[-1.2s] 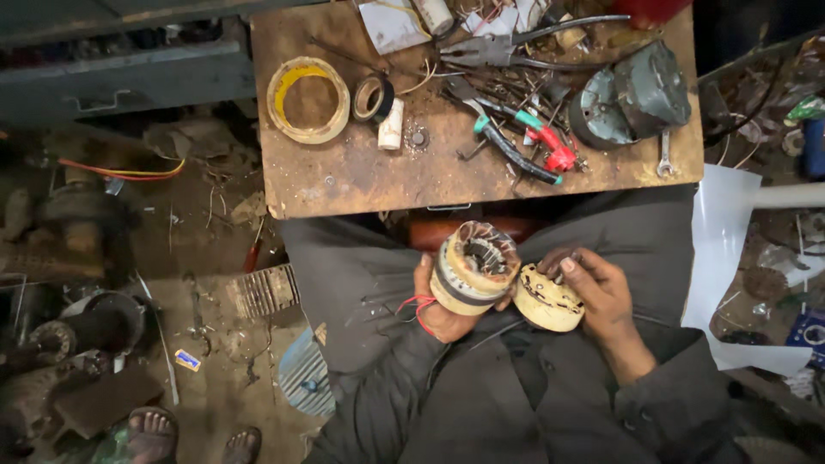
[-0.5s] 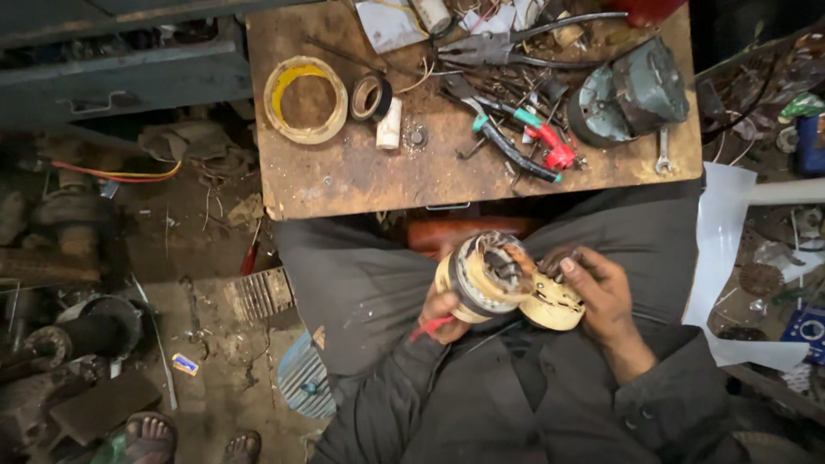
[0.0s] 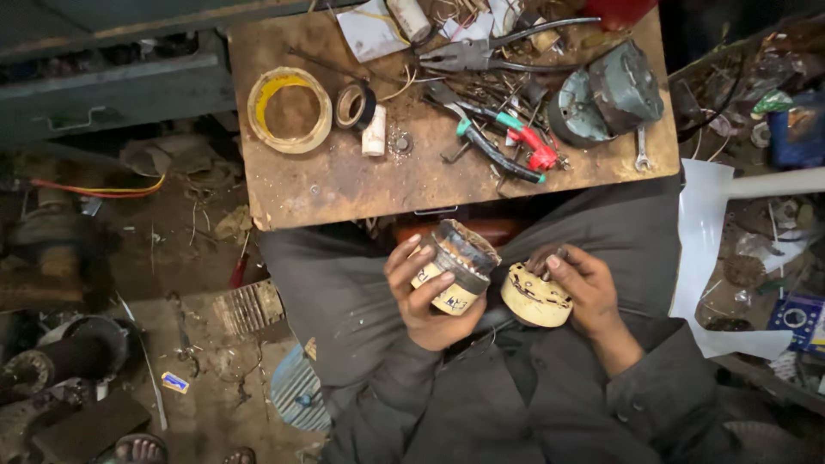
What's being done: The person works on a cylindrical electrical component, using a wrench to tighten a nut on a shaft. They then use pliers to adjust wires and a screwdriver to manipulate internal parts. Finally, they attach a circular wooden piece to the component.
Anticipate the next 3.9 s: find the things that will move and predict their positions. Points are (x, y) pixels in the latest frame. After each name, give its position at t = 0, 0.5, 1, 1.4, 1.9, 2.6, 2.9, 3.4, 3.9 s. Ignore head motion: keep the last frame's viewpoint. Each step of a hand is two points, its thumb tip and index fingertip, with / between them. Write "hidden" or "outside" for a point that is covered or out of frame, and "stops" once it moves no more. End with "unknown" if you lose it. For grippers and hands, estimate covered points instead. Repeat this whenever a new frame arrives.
motor stator with cream housing and red wires: (454, 267) (459, 266) (467, 267) (452, 264) (446, 267) (455, 293) (483, 267) (445, 209) (410, 74)
cream motor end cap with rotor shaft: (536, 295) (534, 297) (584, 279) (501, 265) (479, 268) (490, 285) (519, 271) (488, 235) (449, 98)
left hand: (481, 283)/(447, 277) (426, 287)/(443, 220) (426, 273)/(461, 224) (440, 276)/(463, 226) (445, 286)/(452, 226) (484, 324)/(459, 259) (541, 322)/(460, 248) (509, 256)/(455, 186) (479, 124)/(398, 31)
right hand: (553, 261)/(539, 268) (553, 263)/(539, 269) (673, 261)/(621, 269) (549, 262)/(534, 258) (506, 257)/(497, 257) (509, 243)/(463, 236) (543, 230)/(489, 221) (472, 332)/(474, 225) (435, 318)/(423, 290)

